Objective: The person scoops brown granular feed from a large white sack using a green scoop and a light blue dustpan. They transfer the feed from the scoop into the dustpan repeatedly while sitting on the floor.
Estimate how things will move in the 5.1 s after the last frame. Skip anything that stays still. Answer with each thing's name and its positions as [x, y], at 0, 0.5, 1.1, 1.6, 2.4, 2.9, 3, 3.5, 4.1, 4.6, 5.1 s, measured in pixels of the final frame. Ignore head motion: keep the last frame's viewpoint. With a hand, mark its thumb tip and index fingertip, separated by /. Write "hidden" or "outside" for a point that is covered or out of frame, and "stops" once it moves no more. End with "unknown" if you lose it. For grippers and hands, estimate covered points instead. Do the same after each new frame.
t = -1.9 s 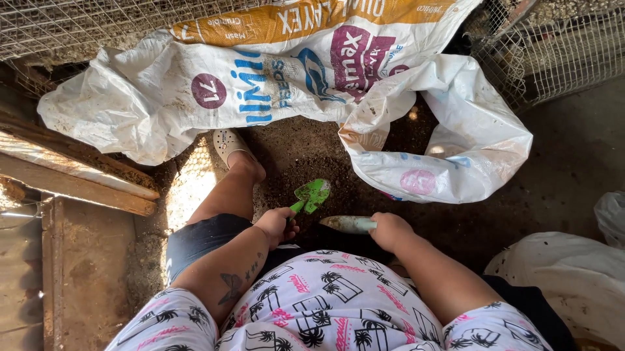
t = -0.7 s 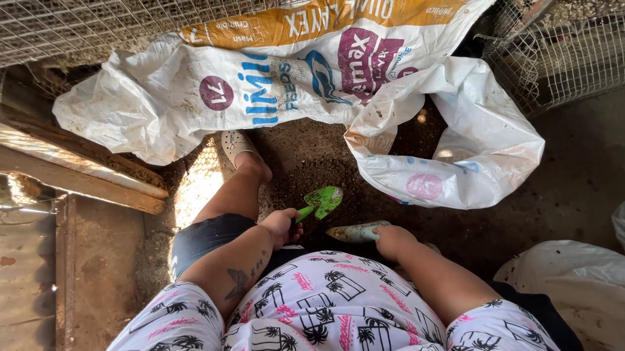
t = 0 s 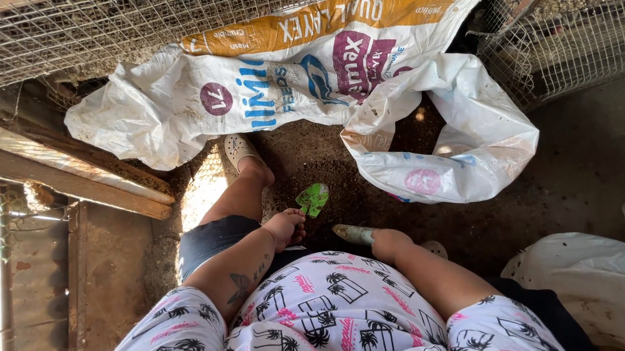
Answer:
light blue dustpan scoop: [354, 234] [355, 223] [350, 221] [354, 225] [350, 231] [351, 230] [353, 231] [362, 228] [359, 230] [362, 226] [362, 232]
right hand: [374, 246]/[375, 243] [376, 226]/[378, 217] [366, 227]/[370, 228] [376, 229]/[379, 224] [372, 235]/[372, 231] [372, 237]/[374, 232] [373, 239]/[376, 239] [386, 234]/[386, 239] [384, 244]/[380, 248] [386, 239]/[381, 244] [387, 245]/[381, 250]

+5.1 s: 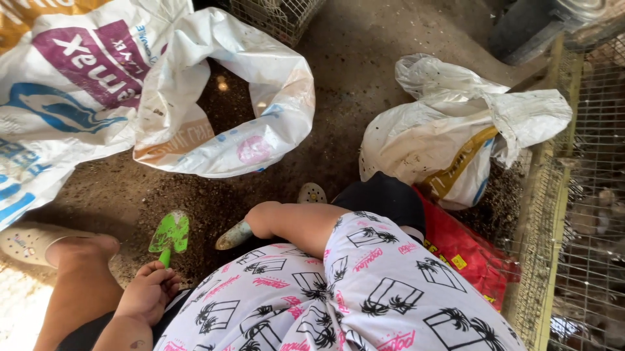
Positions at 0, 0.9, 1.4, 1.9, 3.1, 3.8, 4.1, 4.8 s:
light blue dustpan scoop: [234, 235] [232, 229] [213, 247] [228, 241] [229, 237] [224, 236] [224, 238] [222, 230]
left hand: [169, 270]/[160, 267] [168, 266]/[157, 251] [164, 267]/[161, 253] [167, 271]/[164, 260] [168, 272]/[164, 260] [162, 275]/[156, 267] stops
right hand: [263, 228]/[261, 236] [255, 219]/[248, 213] [237, 230]/[238, 232] [252, 236]/[252, 235] [259, 230]/[251, 230] [250, 228]/[243, 224] [252, 229]/[243, 226] [247, 220]/[252, 221]

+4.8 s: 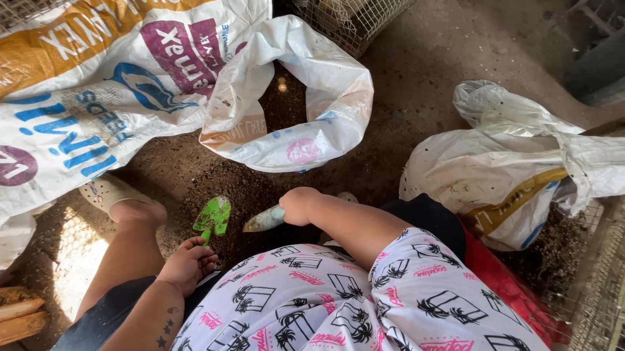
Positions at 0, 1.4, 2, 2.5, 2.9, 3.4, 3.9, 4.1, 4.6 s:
light blue dustpan scoop: [265, 219] [269, 224] [271, 227] [269, 229] [272, 232] [277, 230] [277, 227] [276, 228] [264, 220]
left hand: [207, 250]/[204, 241] [209, 247]/[206, 239] [218, 242]/[216, 234] [219, 242]/[217, 234] [215, 246]/[212, 238] [217, 248]/[213, 240] [218, 243]/[216, 237] [219, 244]/[217, 236] [214, 245]/[213, 237]
right hand: [290, 215]/[293, 217] [290, 217]/[289, 215] [293, 227]/[293, 222] [291, 231]/[292, 225] [290, 228]/[293, 224] [300, 231]/[297, 226] [301, 226]/[298, 221] [298, 225]/[296, 218] [281, 211]/[282, 204]

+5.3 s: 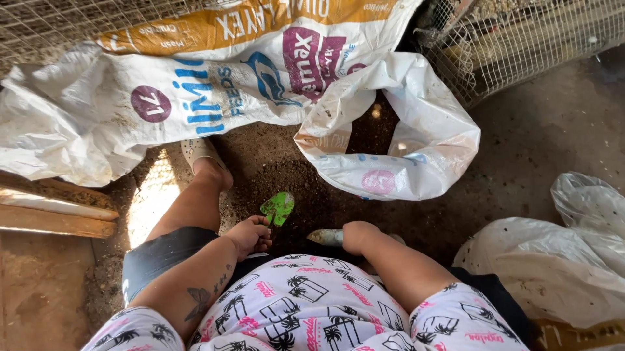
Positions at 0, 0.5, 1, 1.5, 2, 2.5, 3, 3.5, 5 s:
green garden trowel: [276, 210] [271, 209] [272, 210] [265, 209] [263, 212] [272, 211] [273, 209] [272, 207] [281, 205]
light blue dustpan scoop: [326, 237] [328, 237] [325, 236] [310, 239] [312, 240] [323, 239] [322, 240] [317, 227] [331, 233]
left hand: [270, 231]/[269, 224] [269, 217]/[270, 217] [272, 217]/[271, 216] [269, 217]/[267, 218] [270, 224]/[263, 222] [270, 229]/[268, 223] [270, 228]/[267, 221] [269, 228]/[270, 220] [264, 224]/[264, 222]
right hand: [348, 240]/[348, 245] [348, 239]/[349, 239] [342, 234]/[345, 227] [334, 248]/[334, 241] [334, 246]/[333, 235] [346, 245]/[344, 241] [344, 247]/[344, 240] [338, 233]/[339, 224] [358, 241]/[355, 245]

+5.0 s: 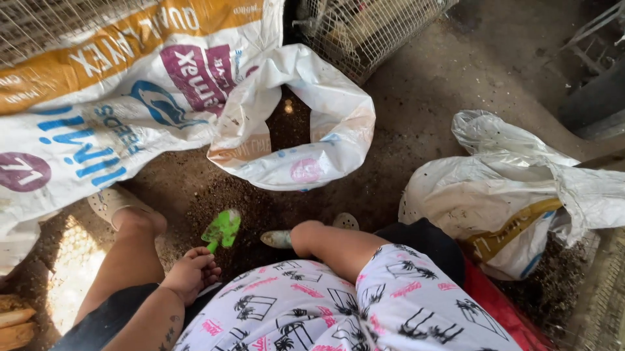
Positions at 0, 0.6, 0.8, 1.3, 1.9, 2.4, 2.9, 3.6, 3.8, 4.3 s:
green garden trowel: [221, 231] [219, 232] [221, 233] [216, 234] [219, 235] [220, 229] [221, 212] [230, 231] stops
light blue dustpan scoop: [277, 239] [287, 171] [374, 75] [500, 93] [542, 78] [553, 75] [561, 76] [572, 78] [575, 78] [583, 71]
left hand: [209, 256]/[209, 254] [211, 254]/[210, 248] [209, 256]/[211, 245] [202, 254]/[207, 252] [197, 253]/[208, 256] [199, 252]/[208, 253] [204, 257]/[208, 239] [212, 260]/[212, 250] stops
right hand: [304, 236]/[303, 241] [332, 177]/[329, 163] [443, 126]/[435, 114] [515, 128]/[496, 130] [520, 124]/[511, 112] [509, 118]/[512, 111] unknown

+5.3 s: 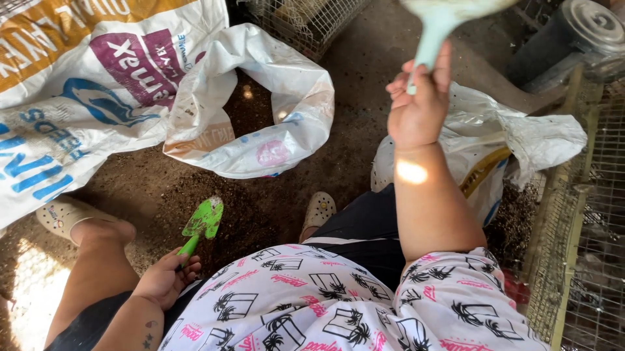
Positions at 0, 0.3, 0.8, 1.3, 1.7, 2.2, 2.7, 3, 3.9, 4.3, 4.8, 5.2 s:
green garden trowel: [201, 223] [202, 225] [198, 237] [190, 240] [190, 232] [176, 233] [178, 246] [177, 230] [202, 238] [200, 221] [206, 218] [209, 221]
light blue dustpan scoop: [449, 12] [256, 53] [218, 212] [227, 219] [247, 216] [249, 221] [246, 208] [239, 208] [229, 213] [252, 197] [231, 206] [228, 208]
left hand: [183, 255]/[183, 246] [182, 255]/[185, 248] [184, 257]/[190, 258] [181, 255]/[181, 256] [181, 253]/[180, 245] [172, 243]/[171, 244] [174, 243]/[178, 247] [177, 248]/[178, 242] [194, 249]/[194, 249] [186, 247]/[186, 239] [188, 253]/[182, 244] [190, 254]/[187, 244]
right hand: [420, 70]/[445, 44] [312, 125]/[311, 99] [257, 217]/[257, 218] [264, 222]/[263, 228] [273, 229]/[272, 234] [278, 224]/[280, 220] [270, 213]/[268, 202] [268, 211]/[267, 201] [256, 219]/[259, 220] [276, 213]/[283, 216] [253, 211]/[260, 218] [249, 211]/[254, 217]

